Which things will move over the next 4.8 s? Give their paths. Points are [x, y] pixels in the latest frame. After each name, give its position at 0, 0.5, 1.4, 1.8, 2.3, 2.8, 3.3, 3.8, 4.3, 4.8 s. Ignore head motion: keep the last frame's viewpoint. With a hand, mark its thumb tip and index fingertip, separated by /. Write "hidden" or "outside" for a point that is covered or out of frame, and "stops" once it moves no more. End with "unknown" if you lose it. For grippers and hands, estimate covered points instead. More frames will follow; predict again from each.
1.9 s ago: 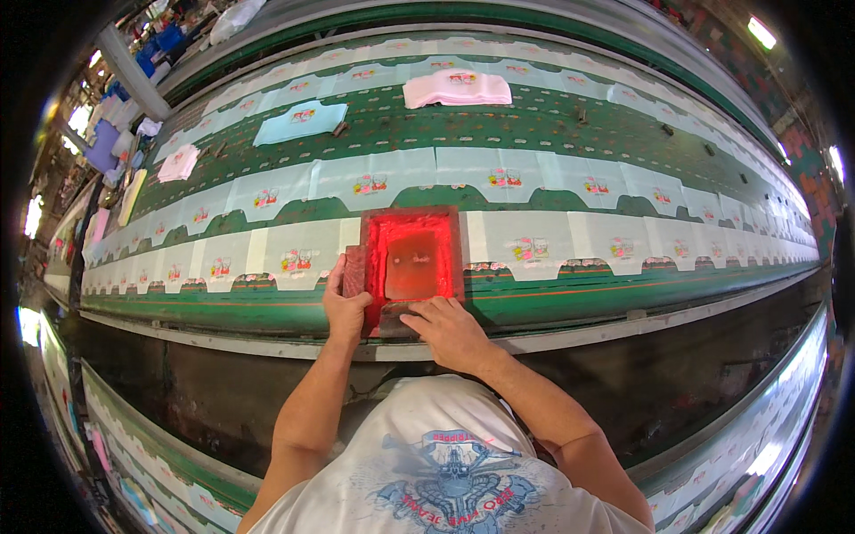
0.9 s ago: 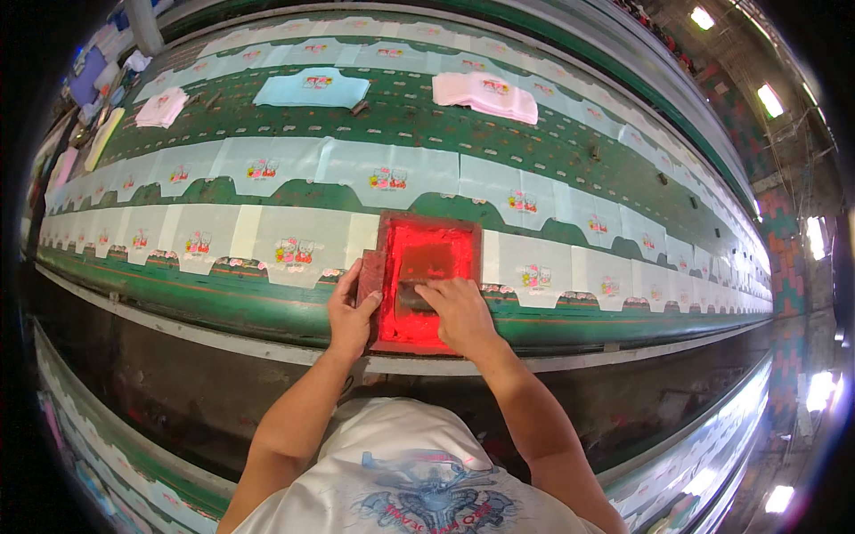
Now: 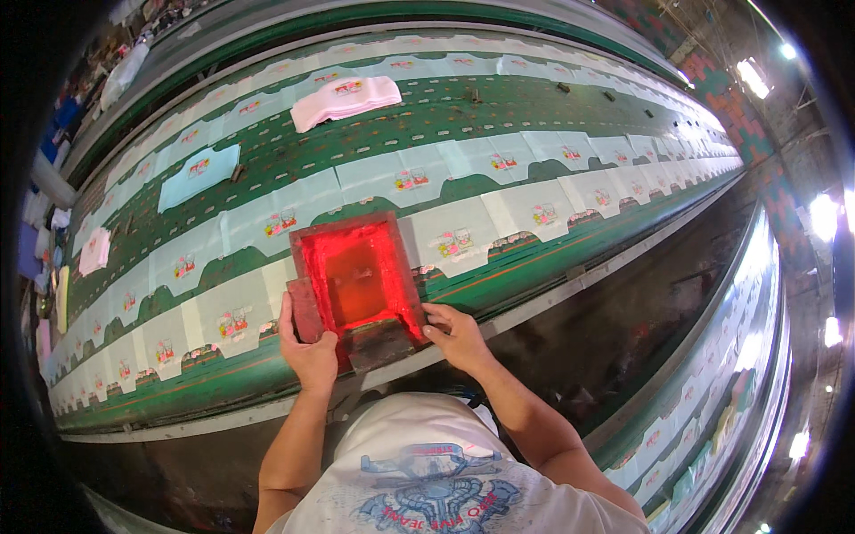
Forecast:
red-inked screen printing frame: [358, 287] [454, 258] [454, 257] [456, 261] [457, 257] [458, 255] [499, 238] [545, 226] [536, 232] [541, 228]
dark wooden squeegee: [377, 344] [472, 304] [470, 275] [450, 226] [474, 299] [475, 305] [514, 285] [557, 266] [561, 264] [562, 258]
left hand: [330, 330]/[290, 290] [421, 295]/[383, 262] [419, 285]/[386, 263] [423, 283]/[393, 261] [423, 284]/[394, 262] [427, 290]/[390, 262] [475, 270]/[441, 239] [521, 256]/[490, 227] stops
right hand: [423, 329]/[423, 306] [511, 295]/[506, 274] [486, 280]/[469, 275] [466, 234]/[445, 222] [490, 312]/[468, 295] [505, 307]/[500, 280] [544, 281]/[540, 260] [589, 263]/[583, 244] [573, 286]/[562, 266] [576, 260]/[561, 253]

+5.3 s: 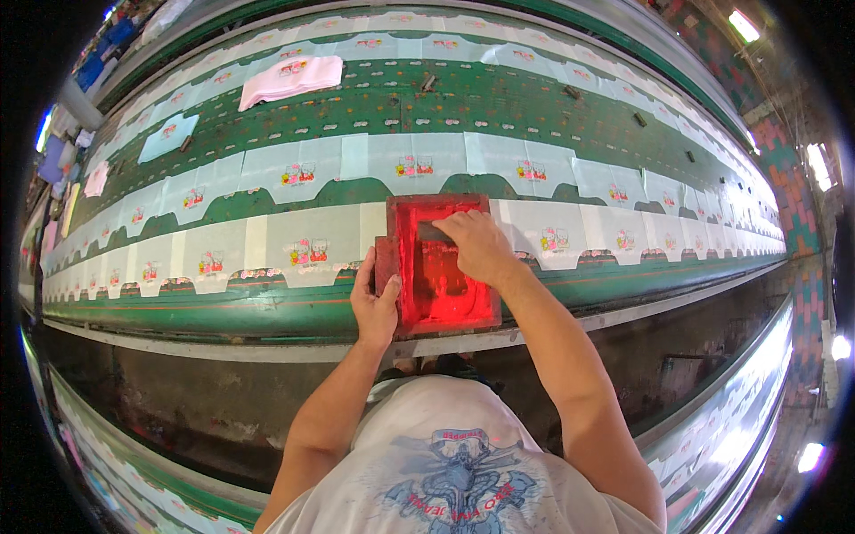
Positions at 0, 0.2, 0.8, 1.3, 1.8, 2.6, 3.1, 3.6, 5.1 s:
red-inked screen printing frame: [442, 264] [440, 264] [441, 259] [514, 253] [555, 256] [549, 254] [551, 256] [554, 258] [628, 253]
dark wooden squeegee: [444, 232] [439, 276] [442, 314] [516, 307] [554, 302] [558, 289] [553, 231] [559, 297] [629, 291]
left hand: [396, 277]/[373, 249] [395, 279]/[373, 251] [397, 288]/[370, 245] [472, 281]/[446, 238] [511, 279]/[486, 238] [519, 278]/[494, 240] [521, 273]/[497, 242] [519, 268]/[497, 244] [597, 273]/[581, 238]
right hand: [458, 247]/[440, 225] [458, 292]/[435, 269] [460, 334]/[461, 306] [549, 320]/[553, 297] [590, 316]/[592, 295] [572, 295]/[558, 282] [564, 243]/[549, 225] [571, 311]/[557, 291] [650, 303]/[653, 287]

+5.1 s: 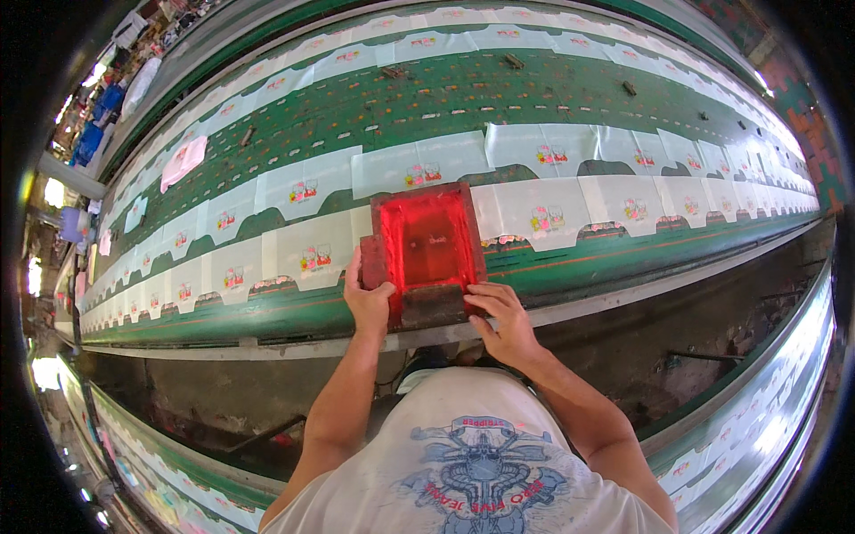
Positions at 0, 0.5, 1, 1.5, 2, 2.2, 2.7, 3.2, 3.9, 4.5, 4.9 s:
red-inked screen printing frame: [429, 254] [429, 253] [435, 255] [433, 255] [428, 251] [449, 245] [548, 233] [555, 234] [545, 236] stops
dark wooden squeegee: [433, 304] [431, 302] [431, 224] [433, 294] [434, 307] [459, 305] [554, 284] [557, 284] [553, 252] [552, 252] [557, 284]
left hand: [390, 284]/[361, 246] [392, 283]/[363, 247] [388, 270]/[370, 247] [388, 275]/[370, 251] [395, 279]/[364, 244] [415, 275]/[381, 239] [506, 260]/[475, 223] [507, 263]/[476, 224] [505, 252]/[481, 224] stops
right hand: [472, 321]/[467, 299] [444, 316]/[426, 298] [447, 236]/[427, 219] [448, 305]/[426, 287] [457, 321]/[454, 290] [499, 308]/[502, 281] [595, 292]/[594, 267] [599, 299]/[598, 279] [571, 254]/[553, 245] [566, 265]/[547, 245] [567, 303]/[552, 278]

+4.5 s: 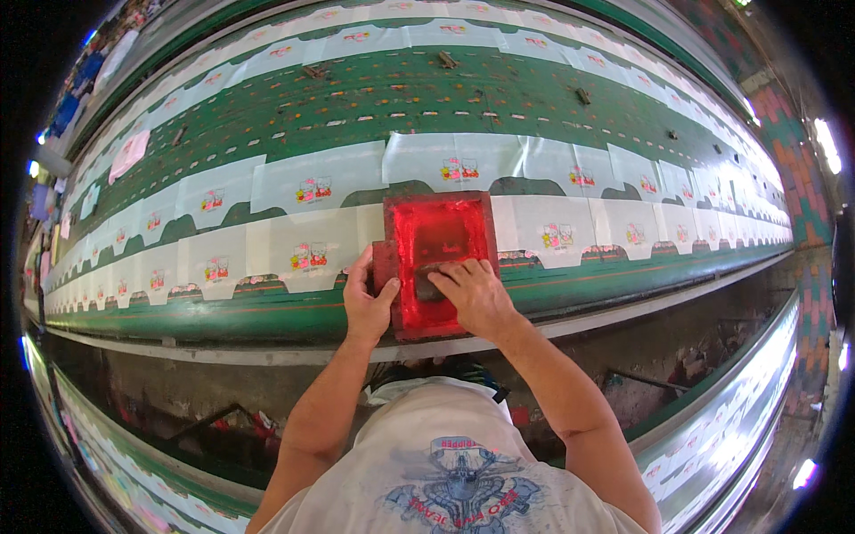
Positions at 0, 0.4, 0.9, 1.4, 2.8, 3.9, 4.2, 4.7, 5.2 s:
red-inked screen printing frame: [441, 263] [442, 261] [443, 261] [471, 253] [552, 252] [552, 259] [558, 252] [600, 246] [634, 247]
dark wooden squeegee: [441, 282] [443, 320] [444, 322] [485, 315] [588, 298] [583, 299] [588, 300] [632, 292] [663, 286]
left hand: [396, 282]/[371, 248] [396, 277]/[373, 244] [405, 285]/[373, 248] [429, 286]/[401, 245] [515, 279]/[489, 240] [513, 274]/[493, 247] [522, 274]/[497, 239] [571, 269]/[554, 233] [602, 267]/[586, 233]
right hand: [457, 296]/[435, 274] [455, 337]/[437, 310] [469, 327]/[470, 297] [516, 311]/[520, 285] [568, 320]/[559, 302] [572, 313]/[560, 295] [575, 325]/[570, 300] [628, 303]/[629, 280] [662, 299]/[663, 281]

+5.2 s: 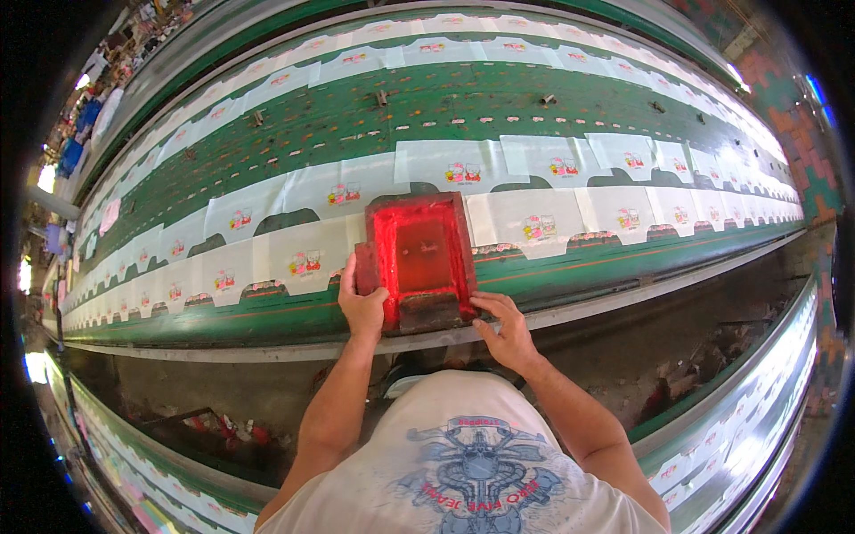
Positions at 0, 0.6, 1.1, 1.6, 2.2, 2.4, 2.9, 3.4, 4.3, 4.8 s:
red-inked screen printing frame: [421, 259] [423, 259] [428, 261] [424, 262] [420, 258] [420, 258] [420, 258] [420, 258] [518, 242] [543, 243]
dark wooden squeegee: [429, 311] [424, 306] [418, 238] [416, 277] [422, 309] [422, 309] [422, 309] [422, 309] [530, 291] [575, 284]
left hand: [382, 288]/[354, 253] [386, 287]/[357, 253] [390, 281]/[365, 253] [386, 281]/[364, 255] [290, 348]/[257, 320] [263, 522]/[230, 530] outside [371, 278]/[343, 249] [476, 270]/[446, 232] [501, 268]/[471, 231]
right hand: [476, 325]/[472, 300] [442, 323]/[423, 303] [446, 245]/[426, 232] [441, 291]/[419, 272] [417, 331]/[408, 303] [413, 321]/[407, 294] [425, 315]/[414, 294] [480, 300]/[487, 274] [553, 295]/[555, 271] [579, 302]/[577, 279]

